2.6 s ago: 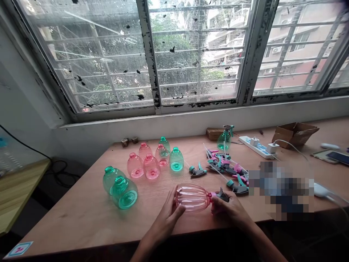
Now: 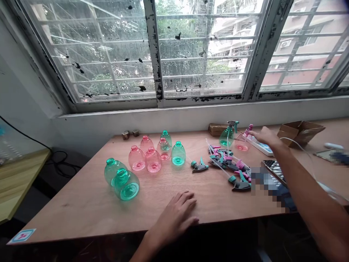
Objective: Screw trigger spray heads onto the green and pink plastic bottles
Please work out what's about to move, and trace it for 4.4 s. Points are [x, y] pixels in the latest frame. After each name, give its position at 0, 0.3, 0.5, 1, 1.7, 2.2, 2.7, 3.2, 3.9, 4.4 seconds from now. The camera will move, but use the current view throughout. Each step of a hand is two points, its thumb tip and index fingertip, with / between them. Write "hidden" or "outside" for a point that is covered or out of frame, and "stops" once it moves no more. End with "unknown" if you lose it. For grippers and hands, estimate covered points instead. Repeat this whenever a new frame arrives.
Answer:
green plastic bottle: [127, 186] [127, 186] [127, 186] [127, 186] [169, 188] [180, 186] [175, 183] [178, 182] [195, 192] [194, 194]
teal and grey trigger spray head: [240, 185] [240, 185] [240, 185] [240, 185] [240, 185] [226, 180] [226, 181] [227, 180] [223, 193] [225, 194]
left hand: [199, 222]/[202, 204] [199, 222]/[201, 204] [197, 216]/[202, 204] [192, 207]/[199, 197] [175, 188]/[173, 172] [187, 197]/[175, 173] [175, 194]/[165, 172] [176, 194]/[172, 173] [189, 210]/[186, 180] [186, 203]/[181, 181]
right hand: [250, 124]/[259, 125] [220, 185]/[219, 170] [205, 193]/[203, 180] [206, 193]/[205, 180] [210, 189]/[207, 174] [215, 184]/[216, 171] [218, 183]/[218, 176] [220, 183]/[219, 173] [217, 182]/[213, 188] [215, 195]/[214, 189]

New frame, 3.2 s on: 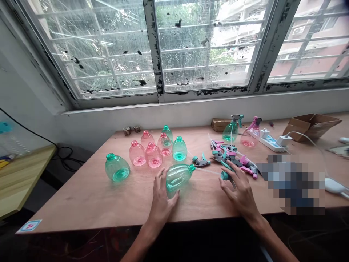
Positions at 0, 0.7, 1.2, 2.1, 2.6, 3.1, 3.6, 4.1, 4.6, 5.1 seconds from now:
green plastic bottle: [178, 177] [196, 187] [195, 189] [197, 189] [197, 188] [197, 188] [197, 189] stops
teal and grey trigger spray head: [228, 175] [224, 189] [226, 190] [227, 190] [228, 189] [228, 189] stops
left hand: [176, 189]/[172, 168] [189, 205]/[186, 175] [186, 198]/[181, 176] [192, 208]/[182, 174] [190, 207]/[180, 173] [190, 207]/[180, 172] stops
right hand: [222, 179]/[221, 168] [218, 177]/[215, 183] [216, 190]/[215, 184] [216, 189]/[214, 182] [217, 189]/[214, 181] [216, 188]/[214, 181] [217, 188]/[214, 183] stops

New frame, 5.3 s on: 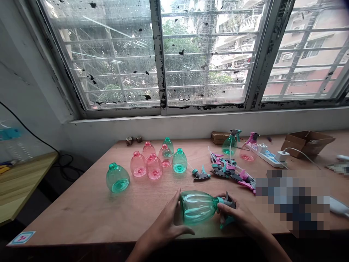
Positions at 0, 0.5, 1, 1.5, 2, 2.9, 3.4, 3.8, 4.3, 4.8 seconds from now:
left hand: [192, 235]/[181, 186] [193, 236]/[180, 184] [192, 232]/[181, 188] [189, 228]/[179, 186] [190, 226]/[179, 186] [189, 224]/[179, 184] [191, 230]/[180, 184] [189, 225]/[182, 186] [189, 223]/[180, 185] [191, 230]/[180, 185]

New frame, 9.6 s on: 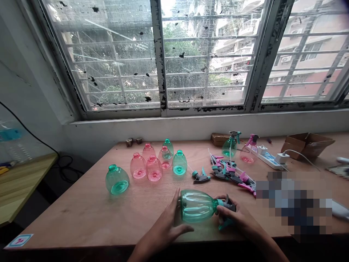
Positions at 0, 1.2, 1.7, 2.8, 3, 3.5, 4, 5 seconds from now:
green plastic bottle: [198, 206] [198, 205] [197, 205] [197, 202] stops
left hand: [190, 231]/[179, 188] [188, 225]/[181, 188] [190, 225]/[180, 186] [187, 217]/[183, 188] [185, 214]/[183, 189] [185, 213]/[184, 190] [185, 210]/[186, 204] [186, 210]/[182, 210]

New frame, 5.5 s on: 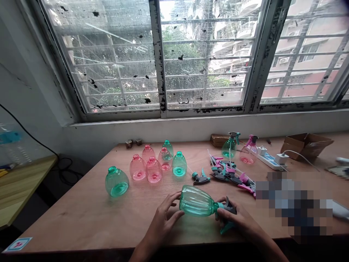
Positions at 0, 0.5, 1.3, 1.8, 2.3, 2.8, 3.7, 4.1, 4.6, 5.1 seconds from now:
green plastic bottle: [197, 202] [197, 204] [199, 207] stops
left hand: [184, 210]/[184, 192] [185, 215]/[182, 202] [188, 224]/[184, 194] [191, 233]/[185, 193] [189, 233]/[184, 192] [189, 234]/[185, 193] [191, 236]/[183, 192] [189, 230]/[182, 191] [191, 233]/[180, 189] [190, 235]/[181, 191]

